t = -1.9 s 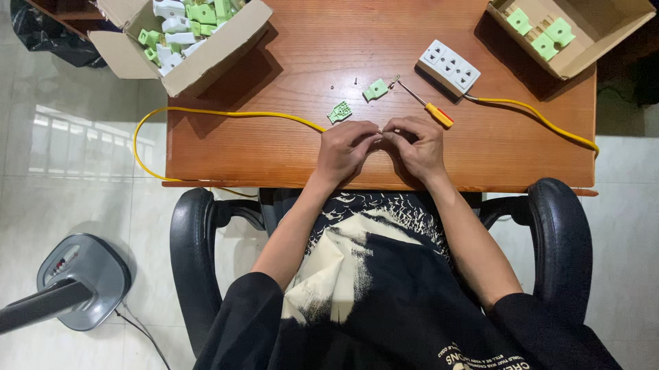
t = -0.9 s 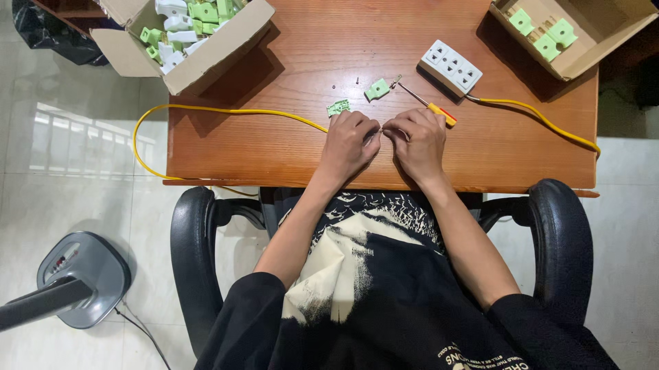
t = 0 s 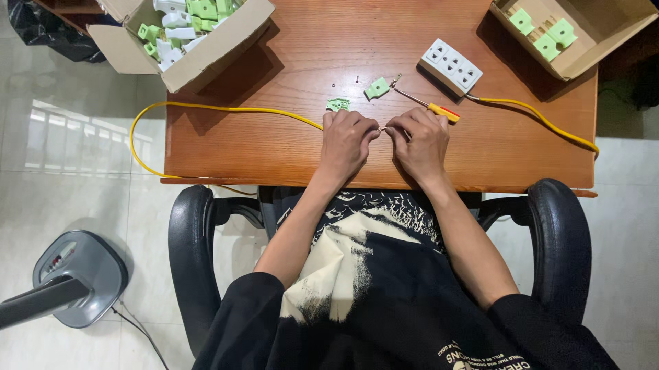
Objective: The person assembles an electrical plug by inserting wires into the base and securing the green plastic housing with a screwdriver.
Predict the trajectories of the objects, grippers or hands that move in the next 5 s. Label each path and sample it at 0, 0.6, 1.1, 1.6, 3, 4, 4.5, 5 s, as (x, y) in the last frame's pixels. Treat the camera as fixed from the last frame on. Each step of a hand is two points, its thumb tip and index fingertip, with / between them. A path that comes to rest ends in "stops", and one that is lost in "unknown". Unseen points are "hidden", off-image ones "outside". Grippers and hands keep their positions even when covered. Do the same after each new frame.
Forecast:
yellow and red screwdriver: (429, 106) (429, 106) (431, 109) (396, 113) (384, 117) (383, 118) (385, 112) (383, 119)
right hand: (386, 127)/(388, 128) (387, 126)/(387, 124) (441, 119)/(444, 108) (397, 116)/(398, 112) (388, 119)/(397, 119) (376, 116)/(388, 104) (372, 120)/(388, 99) (384, 115)/(389, 113)

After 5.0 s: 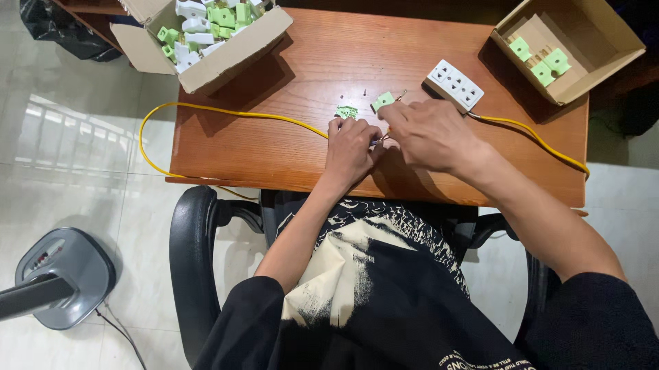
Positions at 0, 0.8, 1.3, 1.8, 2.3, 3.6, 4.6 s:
right hand: (391, 127)/(395, 126) (391, 130)/(400, 128) (385, 134)/(402, 121) (383, 141)/(391, 132) (381, 133)/(397, 127) (392, 130)/(412, 121) (388, 134)/(404, 123)

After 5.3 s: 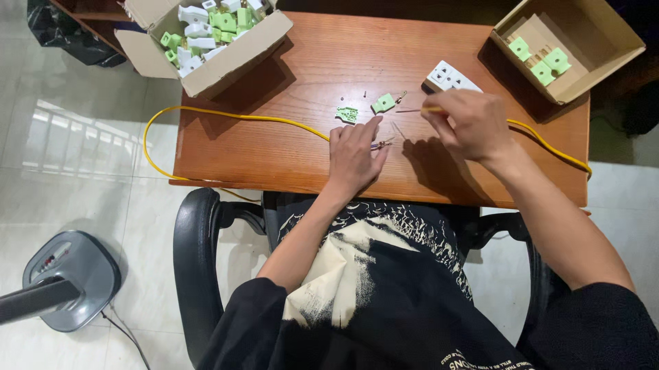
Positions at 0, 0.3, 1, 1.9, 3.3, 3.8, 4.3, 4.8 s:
yellow and red screwdriver: (428, 109) (431, 131) (446, 135) stops
yellow power cable: (255, 118) (257, 120) (258, 116) (259, 119) (241, 119) (243, 120) (252, 120) (255, 119)
brass plug pin: (385, 142) (387, 141) (387, 148) (391, 146) (349, 122) (352, 122) (373, 122) (374, 121)
brass plug pin: (401, 98) (401, 98) (401, 98) (401, 98) (400, 98) (396, 114) (392, 132) (389, 137)
left hand: (386, 148)/(382, 121) (379, 150)/(381, 136) (382, 149)/(382, 145) (382, 153)/(385, 146) (351, 129)/(352, 130) (356, 136)/(355, 132) (377, 135)/(376, 131) (378, 136)/(377, 128)
right hand: (424, 115)/(425, 104) (431, 142)/(439, 129) (394, 144)/(398, 148) (398, 137)/(398, 144) (408, 100)/(402, 96) (420, 99)/(413, 94) (396, 140)/(394, 128) (395, 137)/(393, 129)

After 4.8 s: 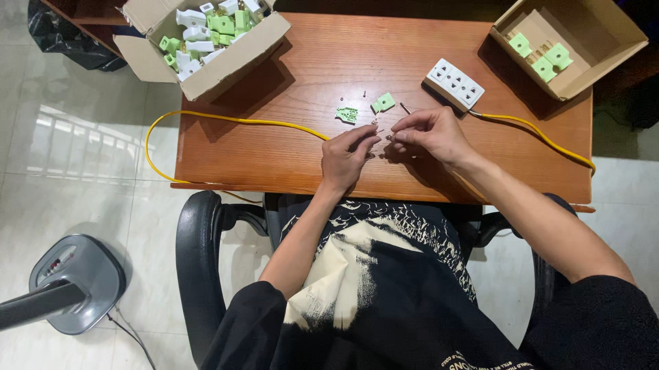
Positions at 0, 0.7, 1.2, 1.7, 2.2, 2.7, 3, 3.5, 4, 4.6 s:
left hand: (379, 136)/(378, 128) (374, 134)/(375, 132) (373, 136)/(374, 133) (374, 143)/(374, 140) stops
right hand: (396, 137)/(394, 128) (387, 144)/(384, 132) (387, 141)/(387, 131) (387, 140)/(383, 132) (385, 138)/(384, 135) (383, 137)/(383, 137) (384, 136)/(386, 131) stops

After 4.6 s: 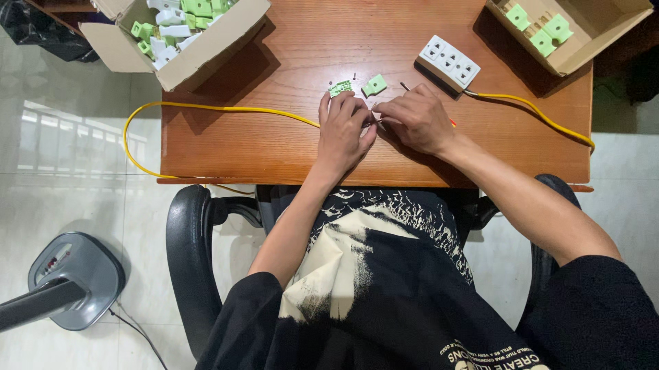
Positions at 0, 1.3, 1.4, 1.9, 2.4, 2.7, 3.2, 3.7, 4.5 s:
yellow and red screwdriver: (449, 120) (389, 111) (384, 116) (383, 118) (389, 107) (389, 106) (390, 105) (387, 107) (385, 111)
right hand: (378, 117)/(375, 111) (388, 109)/(397, 108) (394, 107)/(396, 111) (396, 112)/(400, 112) (380, 113)/(403, 98) (378, 123)/(394, 94) (384, 109)/(398, 93) (385, 112)/(397, 95) (379, 111)/(397, 99)

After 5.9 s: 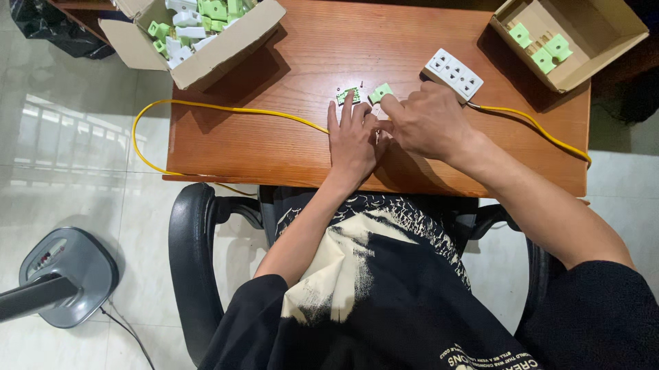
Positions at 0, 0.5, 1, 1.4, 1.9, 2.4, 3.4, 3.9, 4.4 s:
left hand: (387, 138)/(372, 126) (385, 137)/(373, 130) (382, 132)/(374, 132) (383, 131)/(374, 128) (381, 132)/(373, 133) (382, 132)/(371, 131) (387, 129)/(380, 128) (391, 131)/(383, 128) (388, 136)/(386, 123)
right hand: (379, 123)/(397, 112) (380, 128)/(396, 116) (386, 125)/(400, 114) (391, 126)/(411, 117) (392, 130)/(412, 121) (395, 127)/(416, 119) (383, 127)/(404, 115) (390, 127)/(400, 114) (378, 123)/(394, 113)

